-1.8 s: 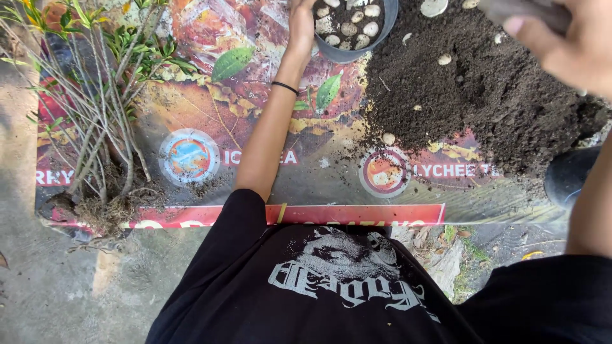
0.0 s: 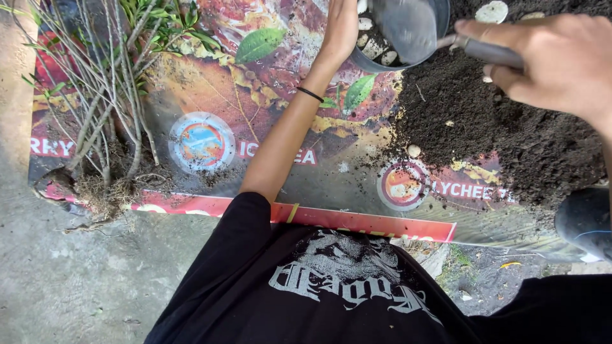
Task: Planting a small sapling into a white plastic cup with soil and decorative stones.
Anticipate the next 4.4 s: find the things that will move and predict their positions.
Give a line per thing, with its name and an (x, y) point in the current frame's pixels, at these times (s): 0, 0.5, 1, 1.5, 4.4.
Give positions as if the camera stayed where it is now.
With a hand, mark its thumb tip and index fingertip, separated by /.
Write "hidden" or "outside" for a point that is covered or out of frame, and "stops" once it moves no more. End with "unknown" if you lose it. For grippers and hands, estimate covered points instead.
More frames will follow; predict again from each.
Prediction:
metal garden trowel with wooden handle: (435, 41) (434, 42) (419, 35) (409, 37) hidden
dark plastic pot with soil and white stones: (397, 27) (393, 25) (389, 23) (387, 19) (380, 22)
right hand: (490, 66)/(463, 32) (502, 59)/(470, 22) (460, 71)/(444, 33) (444, 74)/(428, 43) unknown

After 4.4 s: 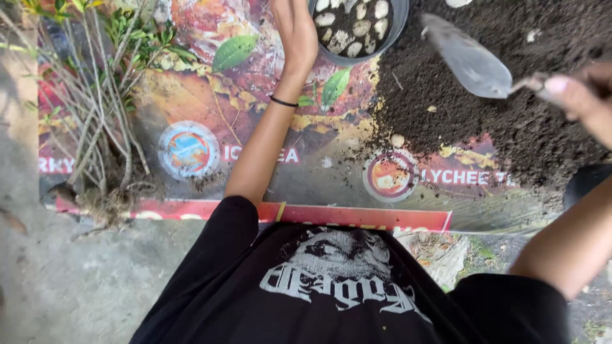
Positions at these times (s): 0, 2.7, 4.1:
metal garden trowel with wooden handle: hidden (481, 87) (369, 118)
dark plastic pot with soil and white stones: (357, 23) outside outside

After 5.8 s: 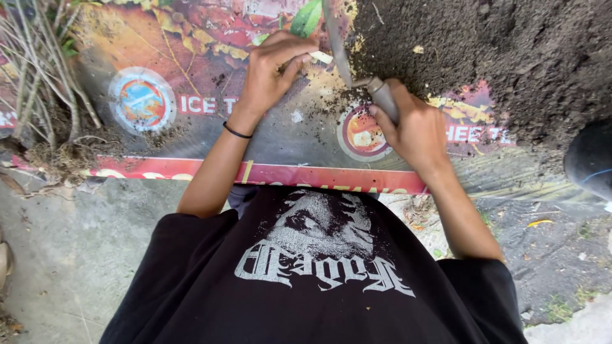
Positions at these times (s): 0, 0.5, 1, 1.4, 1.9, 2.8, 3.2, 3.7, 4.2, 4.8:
metal garden trowel with wooden handle: (348, 75) (499, 7) (497, 8) outside outside (463, 133) (470, 61) (534, 57) (575, 115) (451, 58)
white plastic cup: hidden hidden hidden outside outside (299, 48) (289, 50) (292, 34) (302, 44) (297, 46)
round cream swirl-patterned stone: (321, 56) (345, 28) (363, 25) (378, 23) stops
left hand: (307, 54)/(317, 41) (330, 21)/outside (440, 50)/(439, 15) outside outside (310, 99)/outside (304, 100)/(253, 3) (312, 95)/outside (314, 95)/outside (311, 97)/(264, 7)
right hand: (378, 104)/(391, 81) (472, 54)/(487, 45) (474, 52)/(493, 40) (482, 43)/(516, 26) (472, 51)/(499, 43) (471, 177)/(476, 146) (457, 66)/(472, 57) (504, 88)/(517, 78) (544, 177)/(567, 146) (450, 62)/(440, 44)

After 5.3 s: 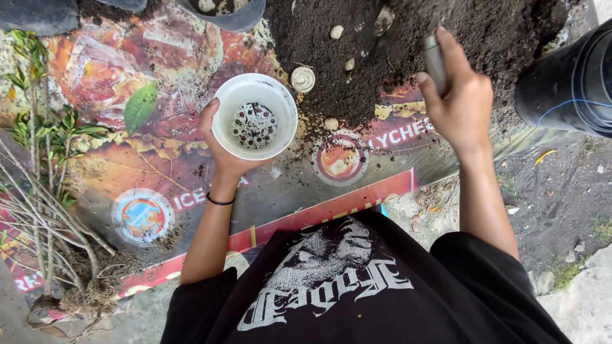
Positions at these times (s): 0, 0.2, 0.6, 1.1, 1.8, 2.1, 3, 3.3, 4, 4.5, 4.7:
metal garden trowel with wooden handle: (432, 43) (417, 41) (431, 42) (458, 38) (459, 48) (508, 48) (435, 53) (355, 58) (284, 108) (448, 48) (542, 95)
white plastic cup: (254, 117) (255, 114) (255, 113) (250, 111) (247, 110) (251, 109) (257, 110) (259, 111) (265, 112) (200, 115) (169, 122)
left hand: (281, 150)/(214, 106) (282, 147)/(214, 103) (282, 142)/(214, 103) (278, 143)/(208, 98) (278, 139)/(199, 94) (280, 138)/(206, 92) (283, 143)/(210, 96) (285, 143)/(211, 95) (291, 145)/(220, 96) (230, 129)/(177, 120) (191, 137)/(138, 133)
right hand: (420, 74)/(442, 42) (419, 84)/(428, 46) (432, 92)/(435, 60) (456, 75)/(453, 56) (461, 97)/(463, 68) (495, 103)/(513, 62) (457, 102)/(449, 71) (404, 119)/(390, 80) (314, 170)/(311, 136) (467, 115)/(477, 112) (556, 135)/(562, 145)

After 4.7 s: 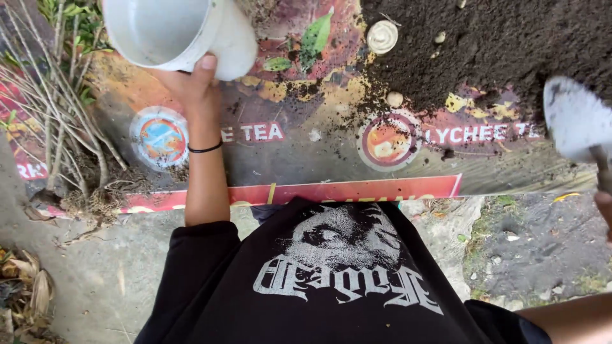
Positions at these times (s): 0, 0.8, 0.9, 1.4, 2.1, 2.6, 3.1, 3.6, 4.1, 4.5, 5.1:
metal garden trowel with wooden handle: (585, 129) (530, 63) (534, 62) (498, 45) (308, 74) (312, 71) (302, 55) (296, 57) (317, 71) (327, 71) (311, 69)
white plastic cup: (182, 33) (306, 60) (307, 58) (315, 61) (317, 62) (316, 68) (309, 63) (312, 58) (330, 73) (327, 70) (317, 61)
left hand: (206, 61)/(139, 36) (331, 102)/(257, 25) (333, 101)/(261, 23) (333, 106)/(276, 26) (335, 108)/(275, 27) (334, 112)/(277, 29) (334, 110)/(276, 31) (335, 109)/(279, 28) (341, 115)/(294, 35) (339, 115)/(290, 32) (340, 107)/(280, 27)
right hand: (582, 173)/(581, 184) (539, 109)/(562, 90) (540, 109)/(563, 86) (547, 101)/(560, 65) (364, 122)/(344, 96) (335, 42)/(352, 40) (333, 65)/(356, 70) (331, 83)/(347, 85) (383, 51)/(388, 33) (381, 4)/(395, 3) (347, 18)/(366, 36)

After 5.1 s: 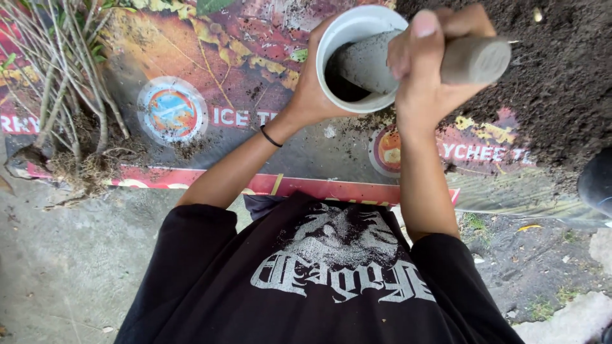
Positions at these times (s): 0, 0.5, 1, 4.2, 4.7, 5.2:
metal garden trowel with wooden handle: (382, 62) (418, 68) (522, 131) (527, 147) (531, 153) (528, 152)
white plastic cup: (364, 59) (370, 65) (341, 52) (351, 40) stops
left hand: (373, 110)/(338, 18) (374, 114)/(346, 22) (366, 101)/(325, 13) unknown
right hand: (441, 19)/(446, 42) (433, 50)/(440, 71) outside outside/(602, 197) outside/(594, 205) outside/(599, 210)

